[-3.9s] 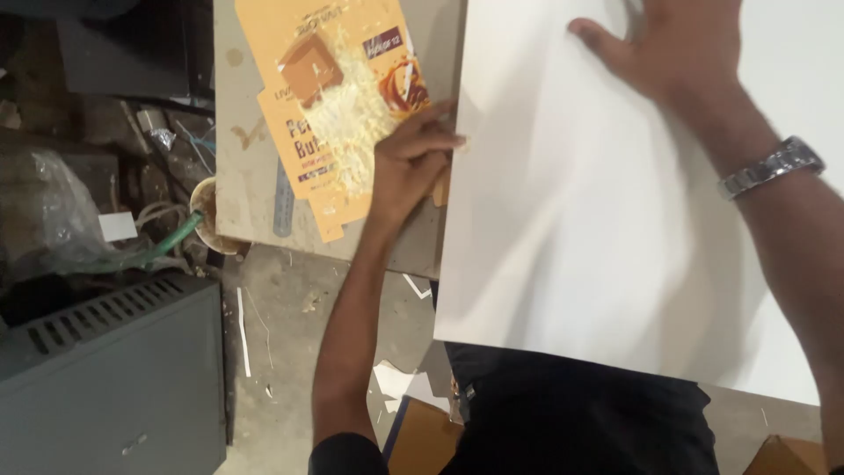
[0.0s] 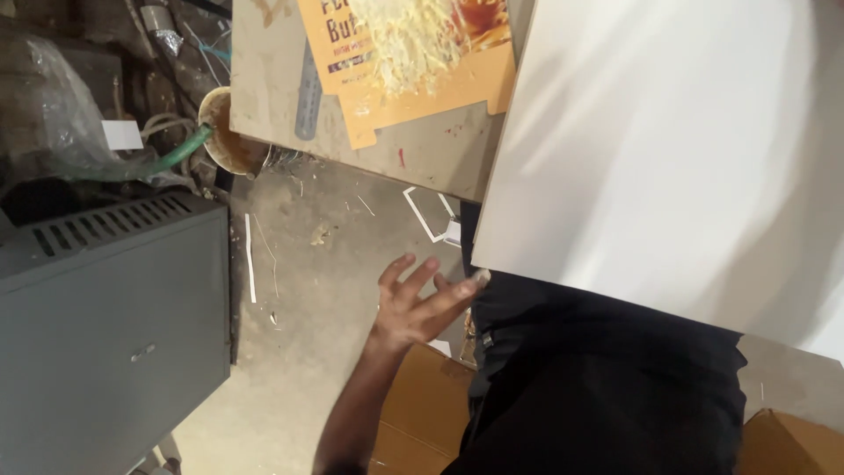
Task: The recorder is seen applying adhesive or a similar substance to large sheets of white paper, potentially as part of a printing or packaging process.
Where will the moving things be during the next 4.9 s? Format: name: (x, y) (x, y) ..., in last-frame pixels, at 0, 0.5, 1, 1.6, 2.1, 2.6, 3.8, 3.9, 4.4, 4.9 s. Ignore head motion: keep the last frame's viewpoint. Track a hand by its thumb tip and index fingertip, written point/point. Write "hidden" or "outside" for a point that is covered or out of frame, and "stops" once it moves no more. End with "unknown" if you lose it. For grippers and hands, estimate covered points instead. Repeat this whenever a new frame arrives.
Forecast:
large white paper sheet with printed underside: (686, 145) (686, 145) (686, 145) (686, 145) (686, 145) (686, 145) (703, 220) (714, 147) (784, 134) (837, 90)
left hand: (452, 269)/(481, 274) (437, 276)/(472, 280) (505, 291)/(565, 272) (512, 289)/(557, 259) (538, 316)/(557, 266) (469, 348)/(441, 347) (505, 288)/(450, 256) (489, 289)/(366, 262) (579, 250)/(470, 184) (568, 239)/(463, 177)

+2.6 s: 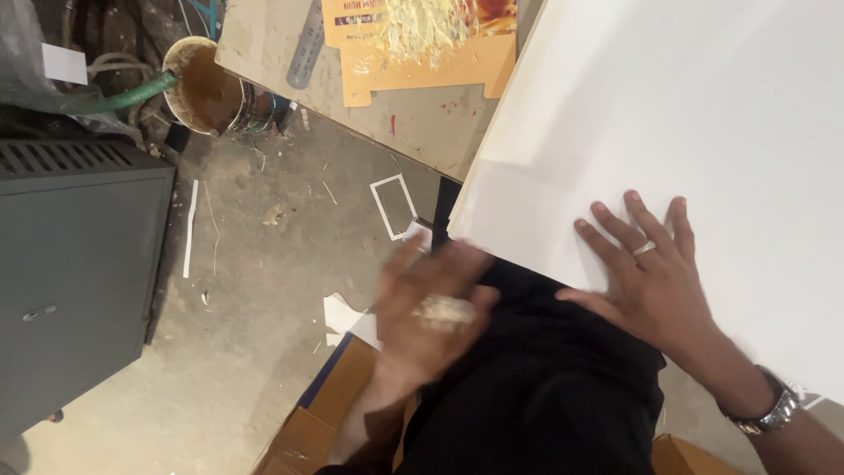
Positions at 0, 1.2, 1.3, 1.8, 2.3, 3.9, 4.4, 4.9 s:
large white paper sheet with printed underside: (686, 145) (712, 212) (722, 156) (784, 155) (832, 128) hidden outside outside
left hand: (485, 287)/(474, 266) (539, 226)/(516, 160) (521, 227)/(421, 158) (600, 215)/(515, 126) (594, 203)/(507, 121) (585, 205)/(556, 140) stops
right hand: (564, 298)/(580, 226) (607, 253)/(629, 204) (630, 241)/(641, 203) (698, 197)/(728, 169) (743, 163)/(771, 149) unknown

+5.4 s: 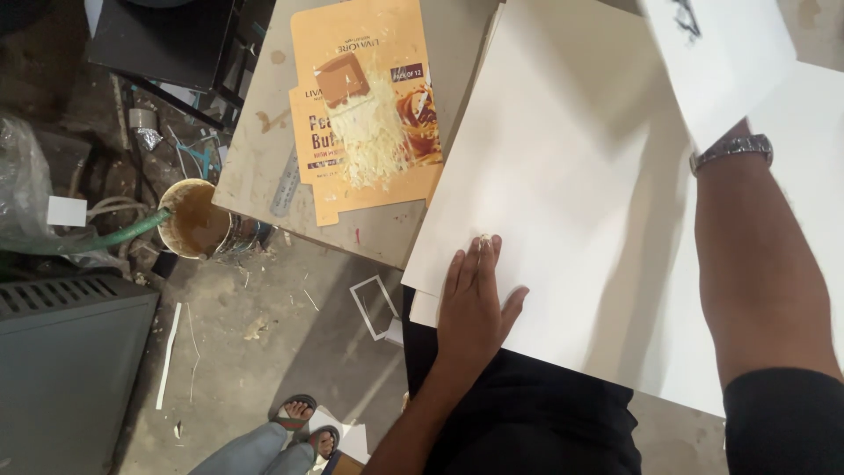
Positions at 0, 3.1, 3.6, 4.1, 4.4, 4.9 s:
large white paper sheet: (626, 224) (637, 213) (631, 216) (625, 219) (616, 212) (611, 207)
left hand: (524, 289)/(486, 240) (494, 171)/(486, 105) (477, 231)/(436, 172) (455, 336)/(448, 255) (456, 336)/(437, 250) (351, 138)/(334, 104)

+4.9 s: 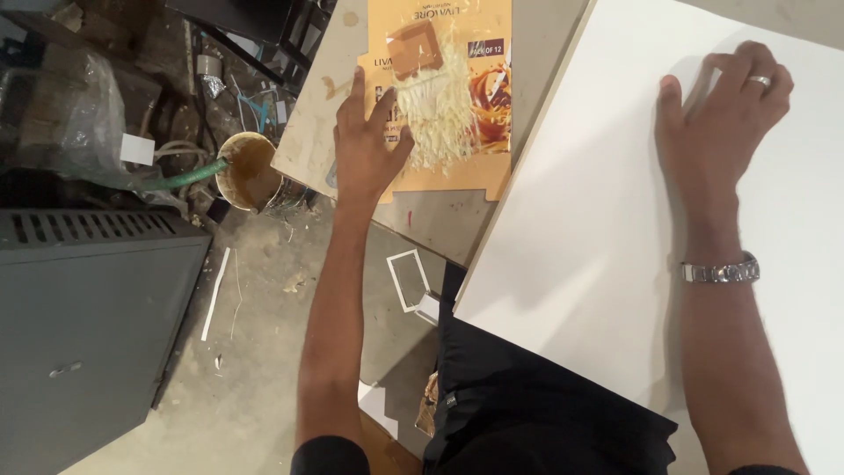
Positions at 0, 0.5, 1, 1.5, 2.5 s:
left hand: (403, 131)/(391, 94) (394, 131)/(386, 113) (403, 183)/(403, 165) (516, 102)/(542, 65) (560, 51)/(578, 40)
right hand: (671, 103)/(715, 67) (674, 103)/(711, 76) (673, 104)/(715, 70) (664, 108)/(706, 75) (659, 113)/(692, 79)

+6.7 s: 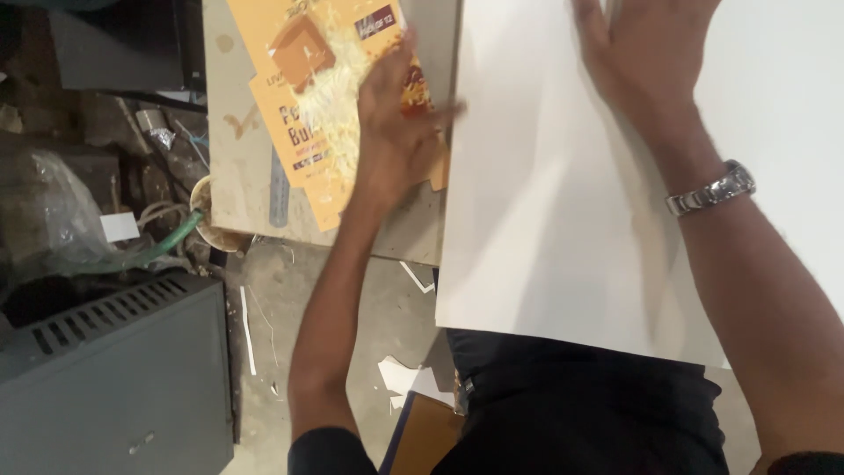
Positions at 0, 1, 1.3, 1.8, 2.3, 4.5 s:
large white paper sheet: (640, 178) (640, 178) (640, 178) (710, 187) (753, 135) hidden
left hand: (434, 128)/(459, 105) (531, 327)/(583, 310) (542, 363)/(567, 295) (546, 373)/(546, 282) (409, 323)/(351, 309) (507, 260)/(439, 227)

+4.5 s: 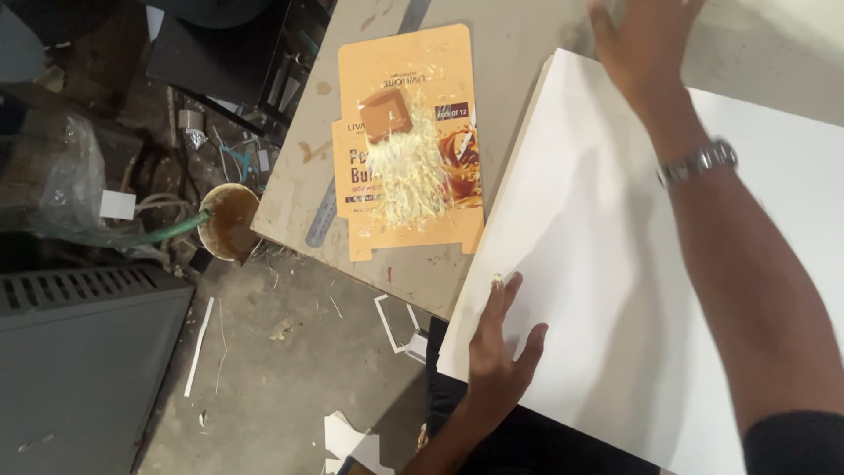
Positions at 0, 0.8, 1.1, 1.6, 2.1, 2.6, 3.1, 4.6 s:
left hand: (543, 327)/(495, 281) (401, 191)/(384, 158) (402, 179)/(391, 148) (383, 195)/(378, 179) (389, 246)/(383, 231) (393, 263)/(392, 250) (487, 339)/(508, 266) (521, 343)/(530, 290)

